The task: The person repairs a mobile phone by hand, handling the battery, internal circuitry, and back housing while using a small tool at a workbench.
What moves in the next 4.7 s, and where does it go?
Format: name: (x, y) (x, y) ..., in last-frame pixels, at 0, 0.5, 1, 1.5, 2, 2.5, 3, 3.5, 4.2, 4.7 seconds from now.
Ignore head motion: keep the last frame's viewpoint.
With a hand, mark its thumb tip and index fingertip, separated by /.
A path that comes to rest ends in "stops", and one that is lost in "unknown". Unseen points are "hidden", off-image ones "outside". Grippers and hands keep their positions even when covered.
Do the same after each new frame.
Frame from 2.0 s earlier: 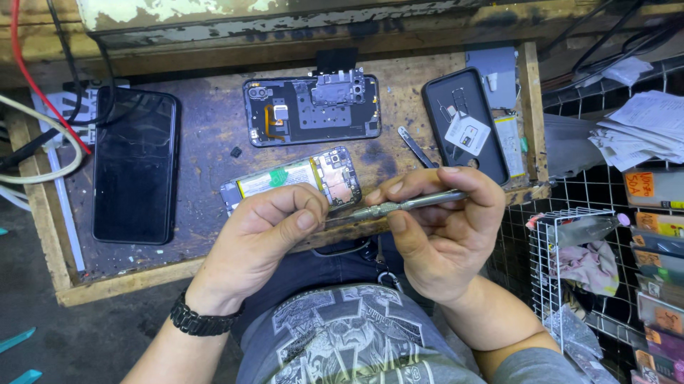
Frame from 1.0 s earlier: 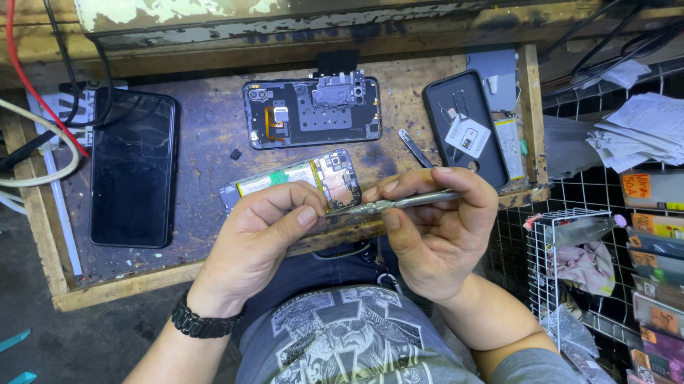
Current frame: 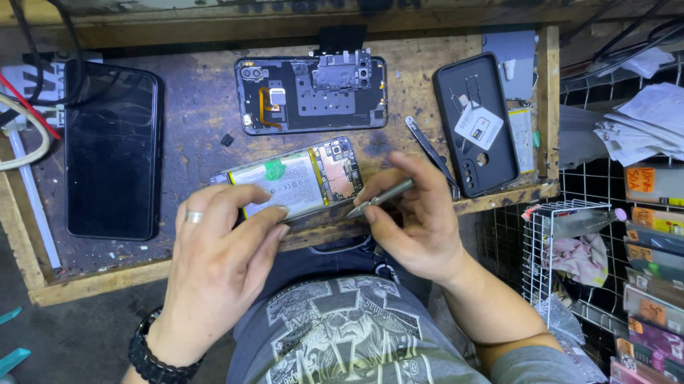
silver precision screwdriver: (381, 198) (378, 202) (373, 212) (397, 199) (414, 188) (418, 193) (402, 208) (399, 211) (399, 224) (393, 210)
opened phone with exposed battery: (286, 185) (286, 177) (290, 175) (285, 162) stops
left hand: (283, 231)/(281, 211) (296, 257)/(292, 229) (302, 248)/(297, 224) (311, 230)/(323, 210) (333, 224)/(327, 219) (328, 216)/(321, 214) (314, 224)/(315, 226) (314, 220)/(315, 225) (315, 219)/(314, 220) (317, 210)/(318, 204)
right hand: (372, 214)/(395, 157) (373, 218)/(396, 169) (370, 228)/(392, 180) (391, 215)/(433, 168) (405, 193)/(455, 150) (412, 198)/(468, 152) (394, 222)/(466, 174) (392, 224)/(467, 173) (387, 233)/(470, 197) (378, 218)/(445, 181)

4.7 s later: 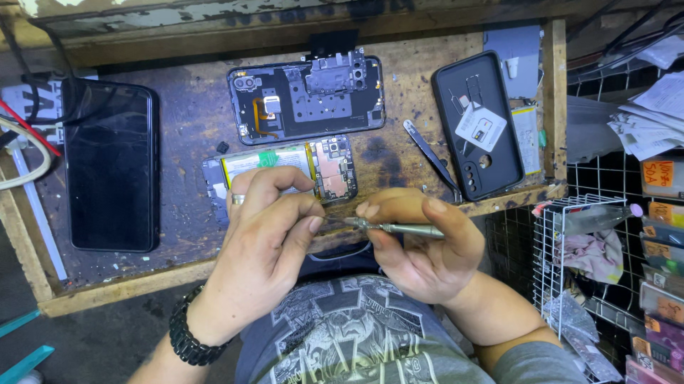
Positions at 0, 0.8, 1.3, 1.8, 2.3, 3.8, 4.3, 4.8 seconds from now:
silver precision screwdriver: (387, 227) (362, 211) (346, 206) hidden hidden (428, 168) (351, 235) hidden
opened phone with exposed battery: (279, 174) (279, 174) (280, 176) (273, 178) (272, 177) (277, 187) stops
left hand: (314, 224)/(315, 218) (302, 230)/(326, 193) (301, 220)/(316, 186) (294, 222)/(298, 186) (296, 221)/(296, 183) (301, 223)/(306, 219) (339, 243)/(338, 251) (344, 254)/(334, 255)
right hand: (374, 233)/(436, 201) (354, 210)/(374, 193) (350, 211)/(359, 201) (361, 232)/(350, 215) (359, 237)/(351, 216) (443, 176)/(447, 168) (362, 244)/(355, 226) (356, 248)/(361, 249)

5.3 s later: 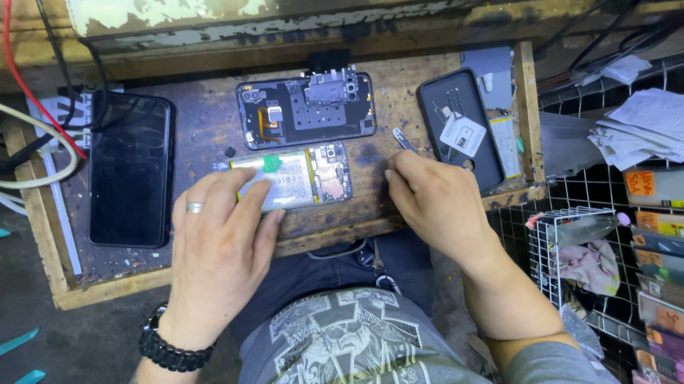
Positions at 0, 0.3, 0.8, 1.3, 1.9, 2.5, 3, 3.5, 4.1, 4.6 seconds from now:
opened phone with exposed battery: (282, 179) (284, 174) (272, 175) (275, 174) (276, 178) (275, 174) (276, 174) (280, 174) (293, 182) (310, 176)
left hand: (278, 216)/(265, 183) (281, 219)/(271, 163) (281, 221)/(272, 155) (281, 220)/(272, 156) (280, 221)/(273, 163) (281, 220)/(274, 159) (284, 225)/(274, 158) (286, 205)/(276, 157) (289, 228)/(280, 168) (281, 191)/(275, 163)
right hand: (391, 174)/(399, 175) (376, 161)/(373, 138) (339, 183)/(315, 151) (334, 184)/(313, 154) (351, 188)/(319, 155) (342, 183)/(313, 154) (348, 193)/(325, 156) (327, 187)/(315, 157) (342, 195)/(349, 149) (347, 170)/(352, 111)

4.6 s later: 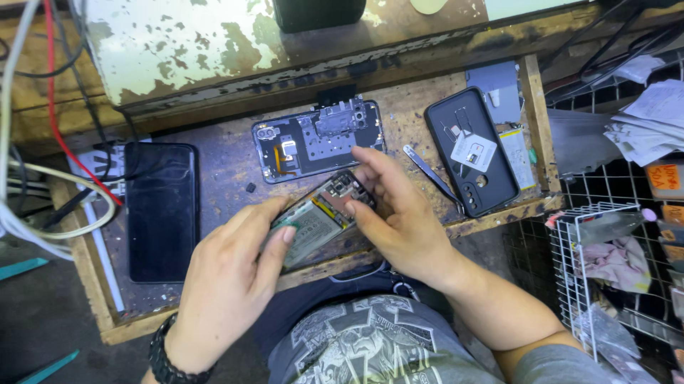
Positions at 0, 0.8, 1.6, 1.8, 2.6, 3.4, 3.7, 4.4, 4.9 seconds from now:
opened phone with exposed battery: (314, 221) (320, 207) (321, 204) (320, 203) (323, 206) (303, 198) (306, 206) (323, 219) (323, 227)
left hand: (289, 232)/(282, 205) (304, 215)/(303, 202) (310, 214)/(302, 203) (310, 215)/(302, 204) (308, 216)/(303, 205) (274, 205)/(278, 192) (279, 216)/(280, 202) (285, 251)/(305, 214) (315, 275)/(316, 219)
right hand: (351, 206)/(352, 150) (327, 189)/(337, 125) (327, 182)/(328, 126) (327, 182)/(328, 126) (327, 184)/(329, 127) (353, 189)/(349, 134) (342, 189)/(335, 142) (350, 186)/(346, 140) (343, 191)/(340, 138)

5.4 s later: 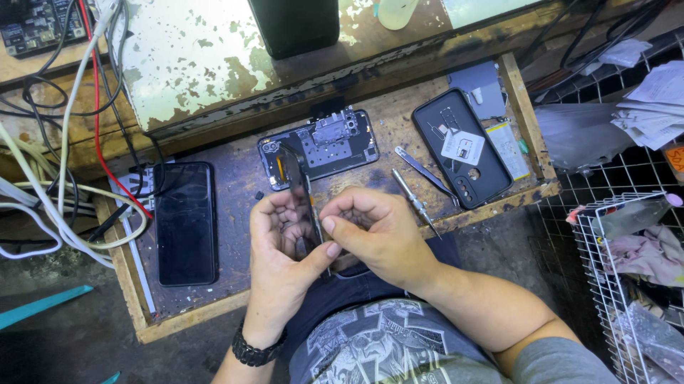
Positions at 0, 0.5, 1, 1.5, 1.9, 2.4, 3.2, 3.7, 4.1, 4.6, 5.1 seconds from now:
opened phone with exposed battery: (303, 211) (307, 211) (307, 210) (308, 211) (311, 213) (309, 213) (309, 214) (308, 212) (309, 212) (308, 212) (323, 213)
left hand: (338, 245)/(294, 193) (347, 246)/(296, 186) (349, 244)/(293, 188) (350, 245)/(297, 188) (350, 253)/(296, 190) (346, 253)/(291, 189) (347, 254)/(290, 190) (347, 255)/(292, 193) (347, 257)/(292, 194) (346, 251)/(280, 193) (315, 256)/(282, 199)
right hand: (329, 224)/(325, 222) (334, 220)/(332, 219) (335, 219)/(335, 218) (338, 220)/(336, 222) (335, 230)/(335, 229) (333, 229)/(332, 230) (339, 230)/(338, 230) (339, 229)/(340, 227) (340, 228)/(342, 228) (342, 229)/(340, 222) (356, 221)/(346, 204)

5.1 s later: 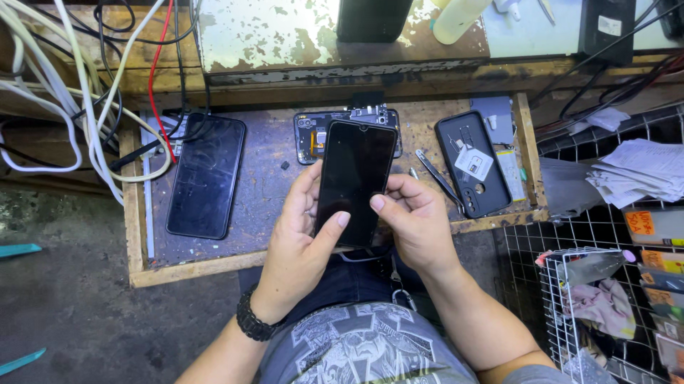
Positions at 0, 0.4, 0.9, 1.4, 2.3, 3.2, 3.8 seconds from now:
opened phone with exposed battery: (354, 185) (346, 204) (155, 319) (113, 356) (219, 341) (273, 289) (286, 289)
bunch of white and black charging cables: (94, 151) (94, 151) (94, 151) (94, 151) (144, 155) (37, 352) (121, 352)
left hand: (345, 217)/(324, 162) (342, 237)/(333, 192) (176, 343)/(149, 314) (143, 362)/(121, 354) (179, 167)/(145, 166) (84, 311)/(110, 314) (203, 250)/(234, 248)
right hand: (378, 200)/(371, 185) (372, 214)/(365, 194) (261, 320)/(247, 299) (217, 342)/(199, 312) (251, 335)/(245, 324) (306, 301)/(296, 290) (335, 296)/(318, 289)

